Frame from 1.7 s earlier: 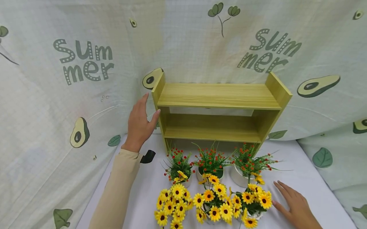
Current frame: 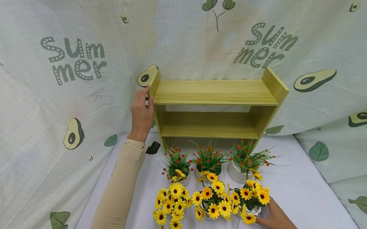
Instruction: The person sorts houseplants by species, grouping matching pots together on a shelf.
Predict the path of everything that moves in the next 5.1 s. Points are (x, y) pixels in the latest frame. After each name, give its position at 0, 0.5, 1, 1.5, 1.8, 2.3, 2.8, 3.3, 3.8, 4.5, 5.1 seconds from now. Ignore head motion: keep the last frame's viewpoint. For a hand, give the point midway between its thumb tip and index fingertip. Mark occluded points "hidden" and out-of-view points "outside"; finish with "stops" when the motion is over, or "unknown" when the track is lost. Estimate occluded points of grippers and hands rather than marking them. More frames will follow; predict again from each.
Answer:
yellow sunflowers in white ribbed pot: (252, 201) (252, 201) (255, 204) (270, 204) (280, 200) (283, 184) (274, 168) (270, 135) (266, 88) (255, 71) (256, 73)
right hand: (258, 204) (257, 203) (254, 206) (273, 209) (282, 206) (284, 189) (279, 173) (273, 140) (265, 88) (259, 72) (263, 72)

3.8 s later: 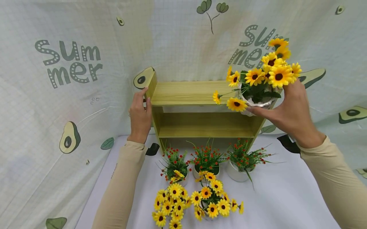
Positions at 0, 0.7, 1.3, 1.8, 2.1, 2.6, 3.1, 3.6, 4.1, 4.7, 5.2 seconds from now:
yellow sunflowers in white ribbed pot: (260, 87) (249, 72) stops
right hand: (258, 87) (252, 72) (257, 72) (257, 73) (260, 76) (276, 117) (259, 166) (243, 191) (232, 201) (218, 207) (215, 207)

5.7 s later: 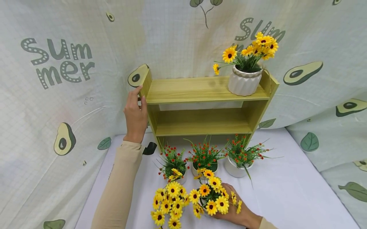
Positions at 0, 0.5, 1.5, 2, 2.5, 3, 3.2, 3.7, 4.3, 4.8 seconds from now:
yellow sunflowers in white ribbed pot: (210, 197) (211, 203) (218, 192) (214, 174) (209, 150) (206, 121) (203, 104) (200, 77) (201, 69) (204, 67)
right hand: (215, 202) (211, 202) (230, 182) (226, 162) (220, 138) (221, 112) (217, 99) (203, 79) (202, 74) (206, 77)

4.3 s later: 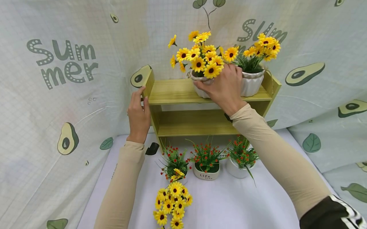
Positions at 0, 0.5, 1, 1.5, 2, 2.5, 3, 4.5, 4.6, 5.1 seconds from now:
right hand: (204, 74) (208, 78) (210, 69) (218, 97) (212, 147) (200, 182) (194, 203) (173, 206) stops

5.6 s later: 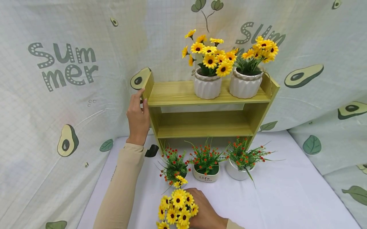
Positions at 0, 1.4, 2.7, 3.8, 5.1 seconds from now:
yellow sunflowers in white ribbed pot: (178, 209) (194, 165) (170, 87) (162, 74) (166, 73)
right hand: (176, 211) (196, 161) (174, 92) (166, 85) (188, 107)

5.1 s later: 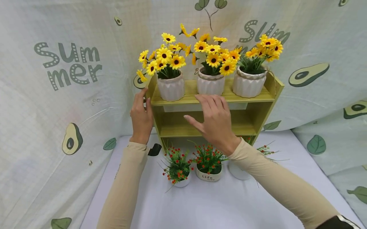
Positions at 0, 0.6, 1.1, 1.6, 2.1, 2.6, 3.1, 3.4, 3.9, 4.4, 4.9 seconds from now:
red-flowered grass in round white pot: (240, 165) (240, 165) (240, 165) (240, 165) (240, 165) (250, 158) (249, 158) (249, 158) (252, 159) (258, 157) (253, 149)
right hand: (191, 106) (235, 136) (269, 155) (270, 170) (256, 171) (251, 167) (246, 165) (247, 165) (249, 168) (253, 167) (247, 161)

